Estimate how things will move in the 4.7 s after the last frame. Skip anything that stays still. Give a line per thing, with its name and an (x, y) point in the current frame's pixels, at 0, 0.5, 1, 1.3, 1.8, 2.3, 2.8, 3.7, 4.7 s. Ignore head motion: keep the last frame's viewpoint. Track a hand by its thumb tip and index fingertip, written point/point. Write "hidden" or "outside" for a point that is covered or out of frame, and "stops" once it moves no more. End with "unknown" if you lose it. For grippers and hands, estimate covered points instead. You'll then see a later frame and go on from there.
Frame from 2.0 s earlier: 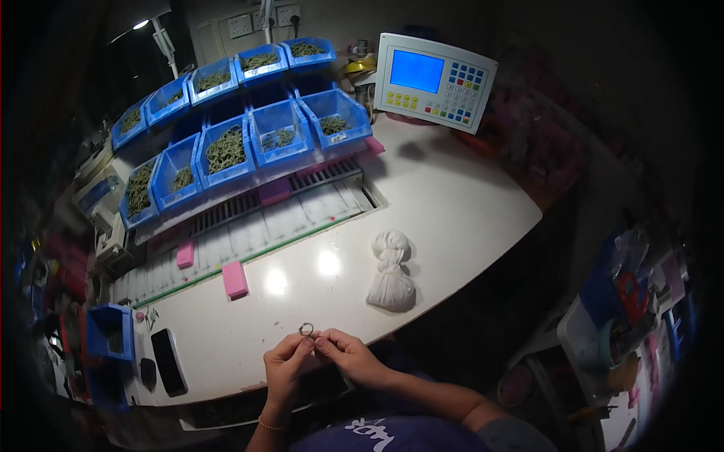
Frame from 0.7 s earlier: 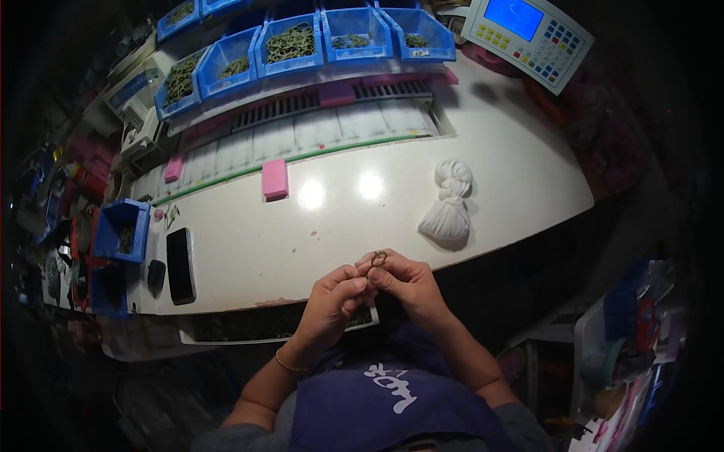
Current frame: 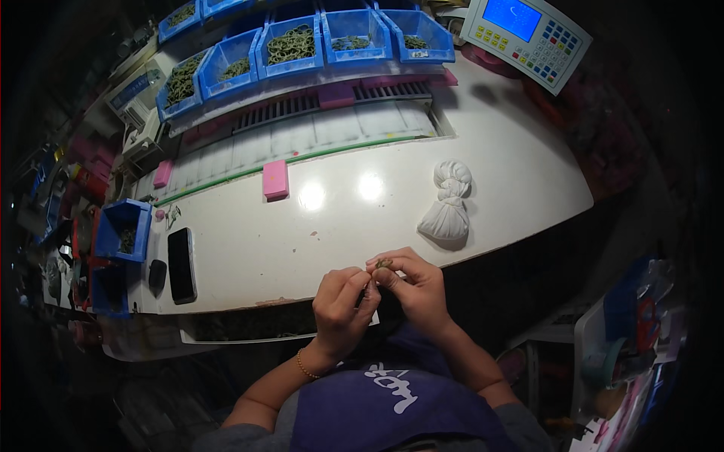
small green wax ring: (384, 264) (392, 254) (382, 267) (374, 275) (369, 278) (367, 281) (365, 286) (391, 216) hidden
pink rubber mold: (275, 179) (275, 179) (275, 179) (275, 179) (275, 179) (275, 179) (275, 179) (276, 179) (301, 214)
left hand: (372, 283)/(369, 276) (338, 310)/(337, 305) (333, 289)/(333, 283) (347, 279)/(351, 263) (351, 277)/(364, 263) (354, 283)/(362, 269) (349, 286)/(356, 275) (284, 184)/(267, 166) (321, 226)/(301, 208)
right hand: (377, 273)/(371, 267) (384, 265)/(371, 274) (379, 277)/(371, 281) (375, 283)/(369, 282) (372, 286)/(372, 279) (374, 289)/(371, 280) (374, 290)/(369, 277) (400, 232)/(403, 230) (417, 60)/(421, 63)

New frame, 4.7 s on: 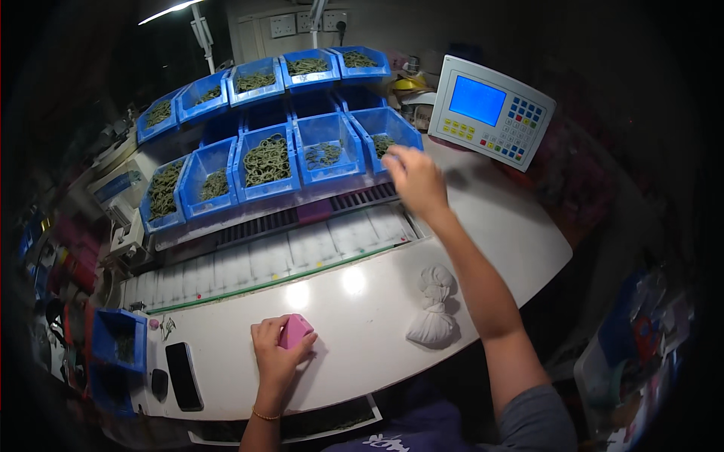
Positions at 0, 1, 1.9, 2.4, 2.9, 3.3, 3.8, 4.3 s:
pink rubber mold: (295, 332) (347, 364) (340, 363) (356, 353) stops
small green wax ring: hidden hidden (326, 359) hidden hidden hidden hidden (356, 355)
left hand: (315, 338)/(294, 322) (357, 372)/(342, 345) (313, 355)/(305, 339) (361, 350)/(354, 336) (356, 346)/(358, 337) (352, 348)/(355, 338) (350, 344)/(356, 337) (339, 342)/(352, 338)
right hand: (390, 169)/(394, 169) (343, 337)/(334, 333) (371, 348)/(367, 324) (367, 361)/(365, 348) (362, 356)/(360, 345) (363, 358)/(363, 349) stops

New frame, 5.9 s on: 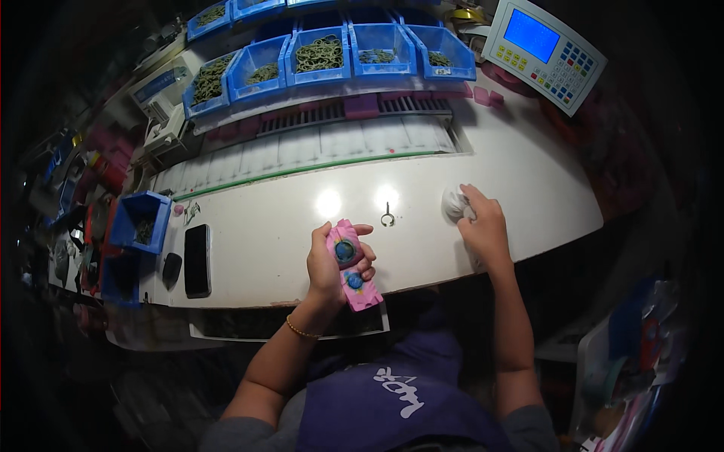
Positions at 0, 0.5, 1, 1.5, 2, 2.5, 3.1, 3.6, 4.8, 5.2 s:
pink rubber mold: (351, 266) (355, 274) (364, 260) (390, 255) (390, 263) (381, 254) (289, 197) (279, 139) (178, 173) (178, 173)
small green wax ring: (388, 218) (388, 218) (388, 218) (388, 218) (388, 218) (388, 218) (389, 217) (392, 209) (356, 257) (367, 267)
knotted white cloth powder pouch: (466, 220) (396, 257) (415, 264) (469, 220) stops
left hand: (326, 221)/(364, 226) (326, 218)/(366, 231) (332, 211)/(367, 223) (363, 242)/(381, 246) (383, 276)/(382, 257) (372, 264)/(367, 250) (301, 207)/(288, 186) (317, 167)/(305, 152) (360, 268)/(365, 263) (372, 279)/(374, 273)
right hand: (467, 220)/(468, 188) (397, 288)/(383, 276) (424, 284)/(407, 257) (383, 264)/(384, 241) (386, 275)/(386, 258) (391, 267)/(389, 249) (399, 216)/(398, 211) (403, 225)/(407, 216) (377, 280)/(372, 270) (381, 282)/(376, 278)

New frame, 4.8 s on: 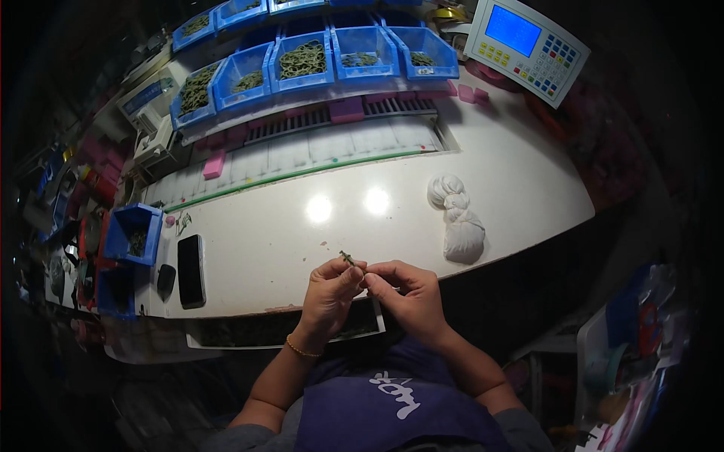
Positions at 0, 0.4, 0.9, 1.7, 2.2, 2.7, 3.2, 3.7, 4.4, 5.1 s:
small green wax ring: (347, 259) (359, 269) (363, 265) (366, 272) (365, 278) stops
left hand: (352, 270)/(357, 265) (365, 280)/(366, 275) (367, 277)/(370, 275) (347, 279)/(344, 262) (355, 281)/(358, 271) (357, 282)/(358, 272) (356, 284)/(358, 272) (355, 283)/(359, 272) (353, 284)/(357, 274) (372, 299)/(366, 280)
right hand: (369, 281)/(364, 272) (374, 282)/(369, 279) (373, 290)/(365, 291) (373, 278)/(376, 268) stops

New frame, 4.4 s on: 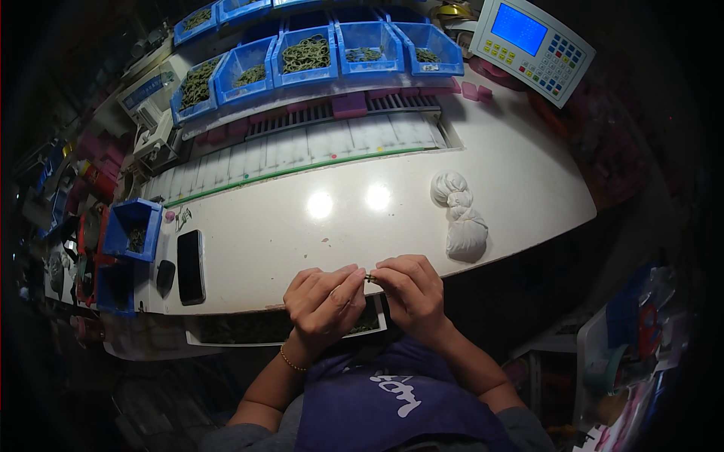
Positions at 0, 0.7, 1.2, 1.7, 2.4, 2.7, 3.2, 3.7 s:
small green wax ring: (369, 277) (369, 279) (371, 276) (373, 279) (369, 284) (370, 283) (347, 254) hidden
left hand: (356, 282)/(360, 271) (374, 297)/(369, 278) (368, 287)/(370, 278) (368, 287)/(367, 278) (366, 288)/(365, 280) (366, 286)/(364, 279) (345, 260)/(344, 259) (424, 33)/(412, 35)

